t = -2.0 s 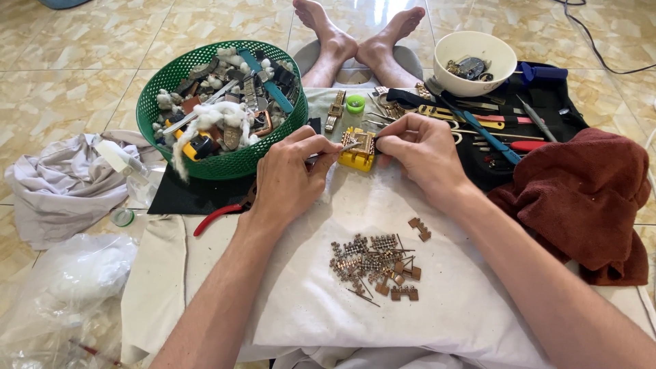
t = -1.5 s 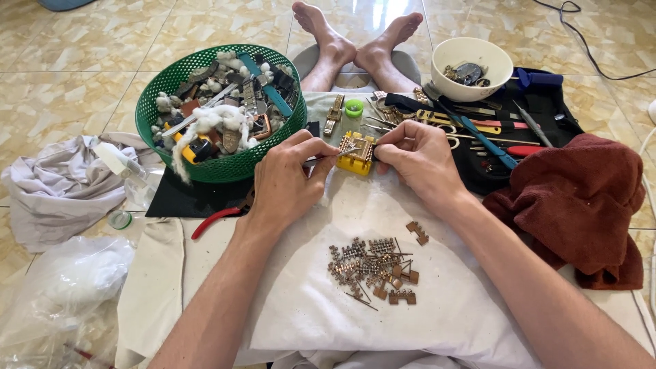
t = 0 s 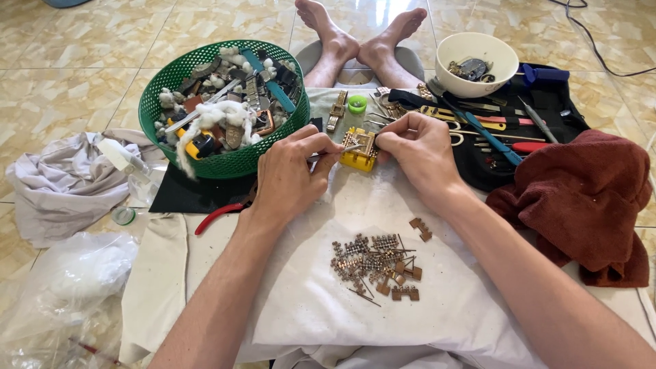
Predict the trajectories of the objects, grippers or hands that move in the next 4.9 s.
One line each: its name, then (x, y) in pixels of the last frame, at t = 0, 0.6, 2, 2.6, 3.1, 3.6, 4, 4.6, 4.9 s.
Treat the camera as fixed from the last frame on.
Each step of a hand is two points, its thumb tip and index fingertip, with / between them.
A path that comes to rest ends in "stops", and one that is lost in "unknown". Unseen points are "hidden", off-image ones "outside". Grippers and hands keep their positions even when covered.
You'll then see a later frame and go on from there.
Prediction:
right hand: (378, 142)/(374, 135) (378, 141)/(374, 135) (387, 133)/(380, 124) (389, 136)/(387, 124) (391, 135)/(390, 123) (389, 138)/(390, 127) (390, 140)/(388, 131) (384, 132)/(382, 126) (383, 132)/(381, 127)

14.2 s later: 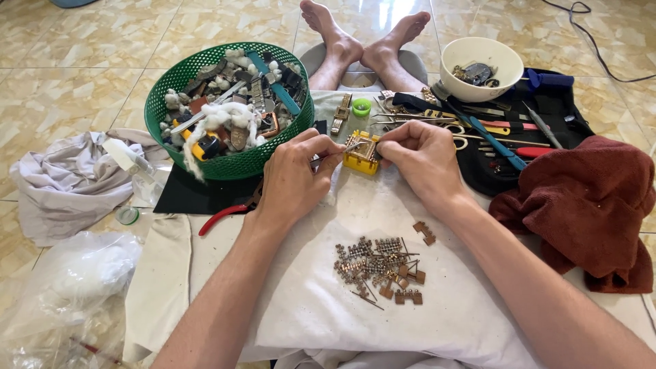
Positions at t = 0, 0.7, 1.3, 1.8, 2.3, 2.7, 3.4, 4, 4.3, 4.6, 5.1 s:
right hand: (381, 149)/(376, 140) (389, 144)/(383, 133) (385, 144)/(378, 136) (384, 144)/(378, 135) (384, 147)/(378, 138) (384, 149)/(377, 139) (381, 155)/(374, 145) (381, 153)/(375, 142) (381, 156)/(376, 145) (387, 145)/(383, 134) (391, 136)/(389, 129)

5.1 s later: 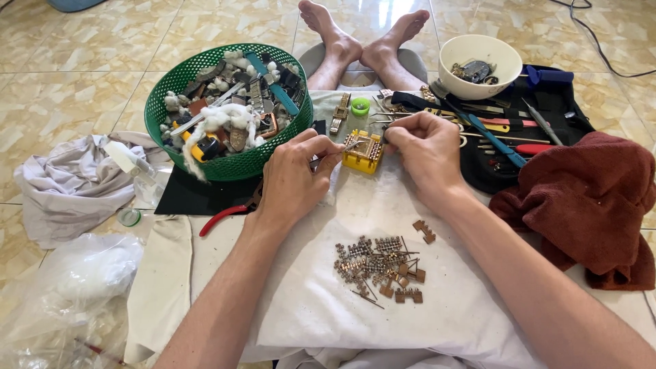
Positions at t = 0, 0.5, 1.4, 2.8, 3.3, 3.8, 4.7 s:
right hand: (390, 134)/(387, 127) (383, 143)/(379, 136) (383, 150)/(379, 140) (381, 153)/(375, 143) (381, 153)/(373, 144) (381, 154)/(374, 144) (385, 147)/(380, 137)

